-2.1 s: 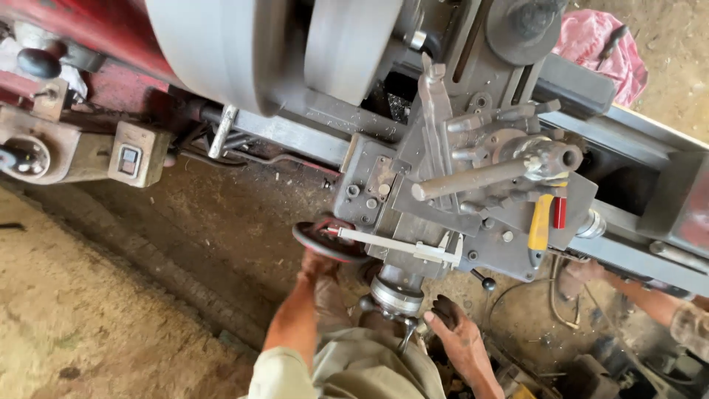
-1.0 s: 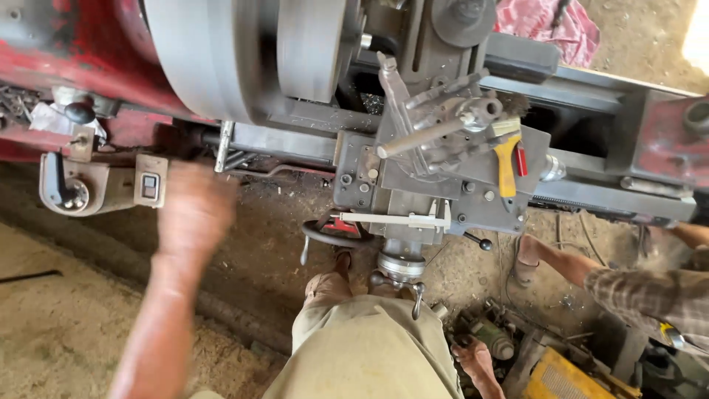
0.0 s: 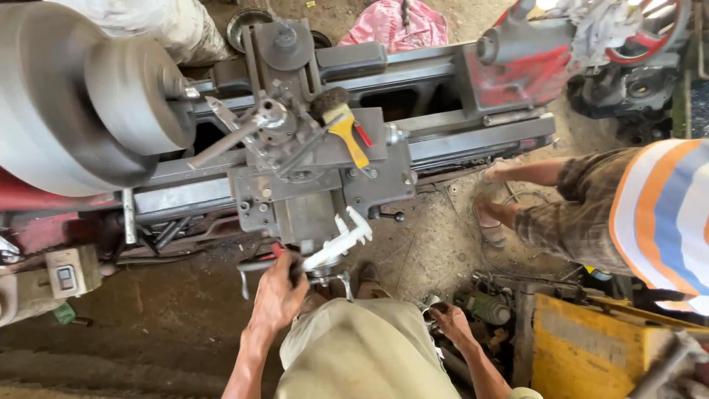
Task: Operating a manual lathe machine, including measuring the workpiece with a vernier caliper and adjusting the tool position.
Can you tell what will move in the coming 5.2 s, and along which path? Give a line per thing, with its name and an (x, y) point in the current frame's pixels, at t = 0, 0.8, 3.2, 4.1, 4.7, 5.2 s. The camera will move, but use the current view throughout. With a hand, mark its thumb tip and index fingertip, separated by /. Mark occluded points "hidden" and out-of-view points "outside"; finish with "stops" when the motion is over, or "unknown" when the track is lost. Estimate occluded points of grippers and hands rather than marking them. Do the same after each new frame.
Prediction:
steel vernier caliper: (330, 250) (360, 319) (180, 105) stops
left hand: (303, 275)/(300, 263) (368, 321)/(356, 310) (182, 127)/(207, 137) stops
right hand: (428, 308)/(428, 312) (433, 278)/(424, 292) (412, 358)/(427, 358) (406, 323)/(427, 329) stops

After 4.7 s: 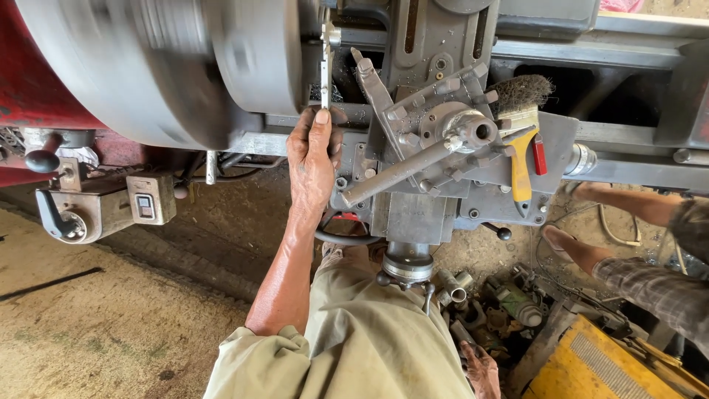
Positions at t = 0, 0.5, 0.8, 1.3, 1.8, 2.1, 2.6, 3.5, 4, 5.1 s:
steel vernier caliper: (326, 78) (327, 76) (329, 75) (331, 75) (332, 75) (332, 75) (332, 75) (332, 73) (333, 74) (308, 181)
left hand: (321, 113)/(343, 123) (322, 113)/(342, 126) (326, 112)/(344, 126) (327, 110)/(346, 124) (327, 108)/(345, 125) (328, 108)/(342, 124) (331, 109)/(340, 131) (331, 106)/(335, 134) (330, 108)/(335, 134) (293, 214)/(283, 204)
right hand: (462, 339)/(477, 349) (461, 339)/(474, 349) (460, 338)/(475, 348) (460, 339)/(471, 347) (459, 340)/(469, 347) (459, 340)/(465, 345) (459, 341)/(463, 345) (461, 339)/(466, 344) (460, 339)/(463, 345) (465, 332)/(464, 334)

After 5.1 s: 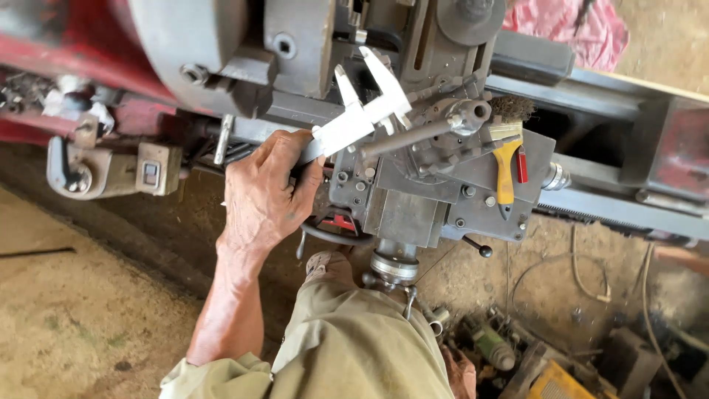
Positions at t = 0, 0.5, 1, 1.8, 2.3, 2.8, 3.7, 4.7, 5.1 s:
steel vernier caliper: (330, 137) (373, 324) (409, 378) (406, 346) (391, 225) (390, 219) stops
left hand: (318, 154)/(311, 144) (361, 336)/(371, 332) (392, 382)/(408, 381) (401, 356)/(412, 348) (392, 238)/(393, 221) (164, 164)/(162, 169) (168, 192)/(151, 169) (350, 238)/(358, 233) (299, 221)/(343, 248)
right hand: (442, 344)/(441, 348) (508, 347)/(485, 340) outside/(488, 391) (486, 371)/(477, 362) (438, 348)/(440, 341) (405, 305)/(405, 297) (393, 288)/(399, 281) (392, 272)/(409, 252) (390, 272)/(415, 251)

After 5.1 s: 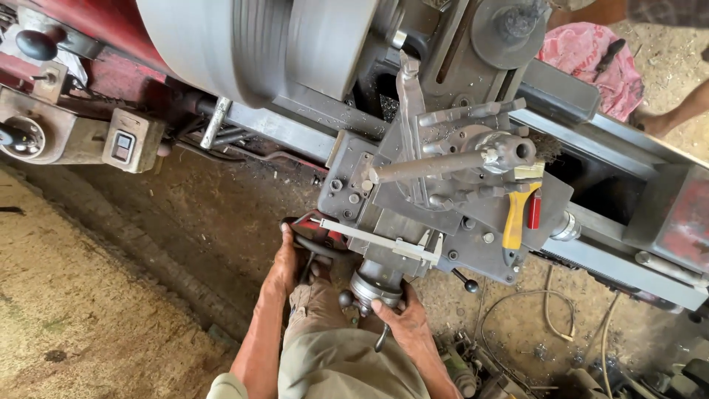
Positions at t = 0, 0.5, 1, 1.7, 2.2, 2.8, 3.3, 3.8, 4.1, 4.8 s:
left hand: (281, 226)/(324, 263) (277, 220)/(286, 241) (301, 226)/(275, 219) (293, 232)/(295, 228) (277, 219)/(286, 232) (292, 252)/(296, 232) (290, 223)/(305, 220) (291, 222)/(303, 224) (293, 220)/(304, 225) (296, 217)/(292, 225)
right hand: (374, 302)/(402, 278) (374, 300)/(401, 276) (375, 298)/(387, 278) (376, 299)/(393, 279) (377, 300)/(394, 278) (376, 300)/(394, 279) (376, 297)/(393, 278) (377, 298)/(394, 278) (378, 299)/(404, 275) (405, 294)/(385, 293)

